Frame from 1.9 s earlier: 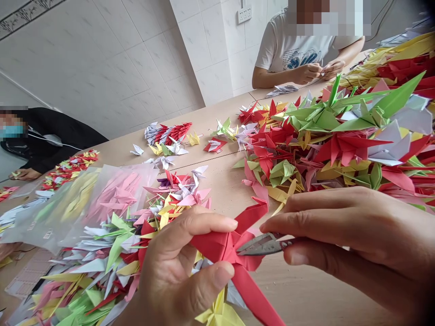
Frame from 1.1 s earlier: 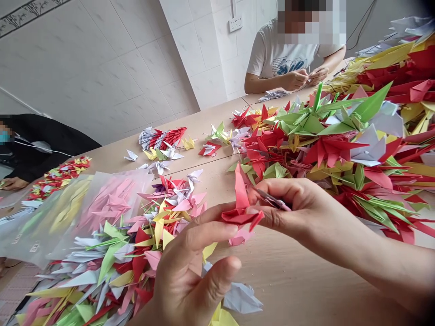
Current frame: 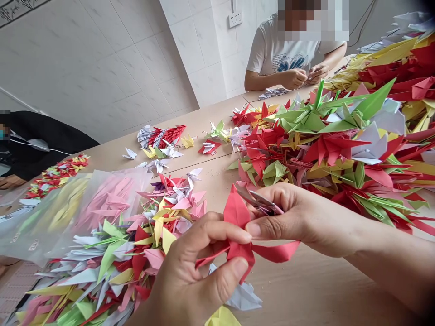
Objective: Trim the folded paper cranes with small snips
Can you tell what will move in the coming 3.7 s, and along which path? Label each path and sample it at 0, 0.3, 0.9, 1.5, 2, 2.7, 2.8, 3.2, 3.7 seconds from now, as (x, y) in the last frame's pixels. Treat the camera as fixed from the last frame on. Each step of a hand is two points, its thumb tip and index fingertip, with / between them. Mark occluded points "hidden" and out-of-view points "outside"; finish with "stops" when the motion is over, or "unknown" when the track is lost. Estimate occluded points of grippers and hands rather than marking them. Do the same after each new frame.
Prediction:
red paper crane: (239, 237) (221, 227) (216, 232) (226, 240) (202, 222) (202, 222) (202, 223) (204, 223) (205, 225)
small metal snips: (262, 203) (262, 168) (277, 216) (265, 188) (264, 229) (245, 237) (245, 238) (245, 239) (248, 242)
left hand: (242, 255)/(249, 241) (228, 239)/(228, 219) (228, 243)/(231, 227) (235, 247)/(242, 233) (209, 229)/(211, 209) (207, 233)/(214, 210) (206, 235)/(216, 209) (202, 237)/(219, 215) (207, 239)/(221, 216)
right hand: (240, 235)/(264, 244) (258, 187)/(247, 183) (235, 238)/(255, 244) (239, 215)/(257, 229) (256, 260)/(238, 248) (245, 251)/(252, 276) (248, 256)/(252, 279) (249, 256)/(242, 254) (251, 260)/(250, 272)

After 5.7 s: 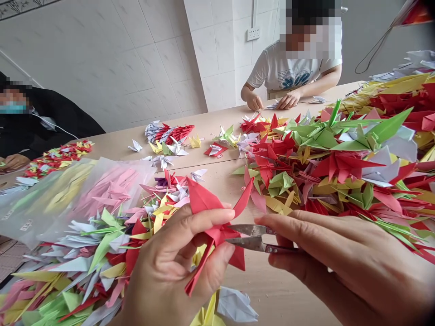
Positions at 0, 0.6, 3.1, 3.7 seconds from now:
red paper crane: (217, 230) (217, 230) (222, 227) (238, 230)
small metal snips: (261, 238) (257, 235) (290, 205) (276, 219)
left hand: (228, 238)/(231, 214) (223, 241)/(235, 217) (232, 239)/(229, 212) (247, 232)/(242, 205)
right hand: (280, 246)/(261, 231) (291, 248)/(257, 224) (281, 222)/(274, 201) (247, 233)/(266, 244)

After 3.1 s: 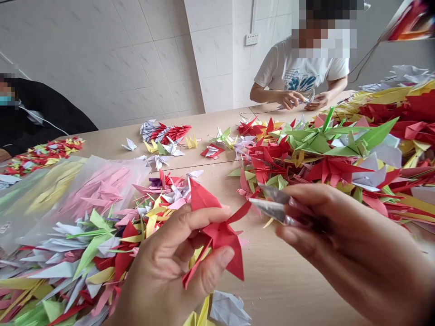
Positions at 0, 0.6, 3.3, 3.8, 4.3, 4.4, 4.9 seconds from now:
red paper crane: (217, 231) (234, 234) (250, 294) (274, 208) hidden hidden hidden
small metal snips: (285, 209) (271, 223) (272, 285) (303, 218) (266, 219) (250, 231) (243, 228)
left hand: (227, 243)/(225, 215) (243, 236)/(238, 208) unknown
right hand: (276, 226)/(270, 205) (242, 237)/(262, 248) (261, 300)/(270, 302) (286, 212)/(280, 210) (268, 218)/(261, 220) (251, 233)/(245, 236) (237, 232)/(240, 242)

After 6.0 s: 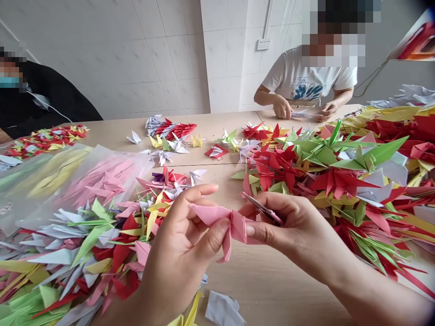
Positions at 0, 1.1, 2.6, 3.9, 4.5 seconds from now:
pink paper crane: (232, 224) (235, 231) (244, 239) (238, 252) (236, 247)
small metal snips: (264, 209) (272, 212) (272, 197) (266, 189) (262, 195)
left hand: (229, 216)/(217, 190) (243, 235)/(239, 224) (240, 239)/(235, 233) (233, 257)/(214, 252) (236, 247)/(220, 245)
right hand: (233, 229)/(240, 227) (237, 232)/(254, 225) (251, 222)/(253, 225) (247, 202)/(265, 226) (249, 204)/(247, 205)

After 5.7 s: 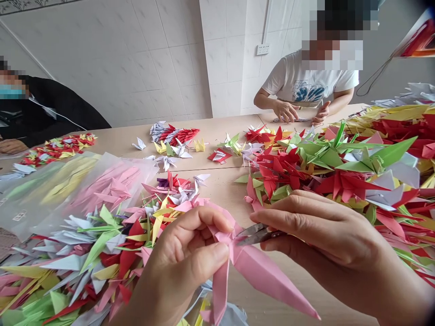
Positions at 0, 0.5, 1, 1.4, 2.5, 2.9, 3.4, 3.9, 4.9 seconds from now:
pink paper crane: (235, 247) (235, 245) (237, 247) (240, 249) (235, 246) (237, 244) (240, 250) (240, 251) (243, 264)
small metal snips: (262, 234) (260, 236) (260, 236) (261, 238) (256, 238) (256, 235) (256, 239) (258, 239) (263, 244)
left hand: (231, 241)/(230, 235) (233, 238)/(231, 239) (232, 237)/(234, 235) (237, 242)/(241, 237) (231, 237)/(237, 233) (235, 236)/(237, 230) (238, 240)/(242, 236) (238, 242)/(241, 237) (241, 258)/(242, 249)
right hand: (267, 232)/(251, 222) (269, 233)/(255, 230) (267, 235)/(262, 238) (273, 237)/(261, 237) (281, 236)/(256, 227) (290, 242)/(259, 227) (279, 235)/(256, 230) (282, 239)/(259, 230) (268, 240)/(252, 231)

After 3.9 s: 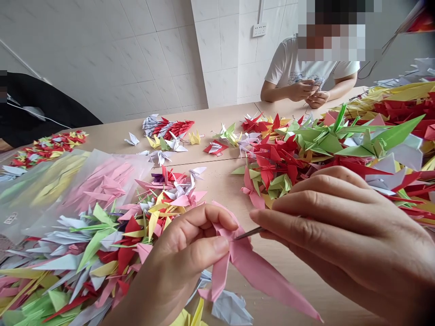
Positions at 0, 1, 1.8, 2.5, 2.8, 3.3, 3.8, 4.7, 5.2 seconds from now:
pink paper crane: (233, 245) (236, 259) (231, 246) (233, 248) (233, 250) (234, 247) (229, 243) (235, 248) (240, 264)
small metal snips: (252, 233) (258, 237) (262, 238) (259, 236) (259, 238) (259, 236) (258, 231) (254, 234) (263, 239)
left hand: (231, 236)/(234, 231) (234, 253)/(235, 244) (225, 234)/(225, 231) (228, 238)/(232, 235) (229, 240)/(232, 238) (230, 237)/(230, 235) (223, 234)/(223, 226) (230, 238)/(233, 234) (237, 254)/(235, 251)
right hand: (278, 231)/(253, 223) (263, 233)/(246, 225) (271, 238)/(251, 230) (268, 238)/(252, 237) (266, 239)/(248, 235) (268, 237)/(250, 234) (274, 230)/(261, 230) (271, 235)/(252, 228) (265, 255)/(245, 235)

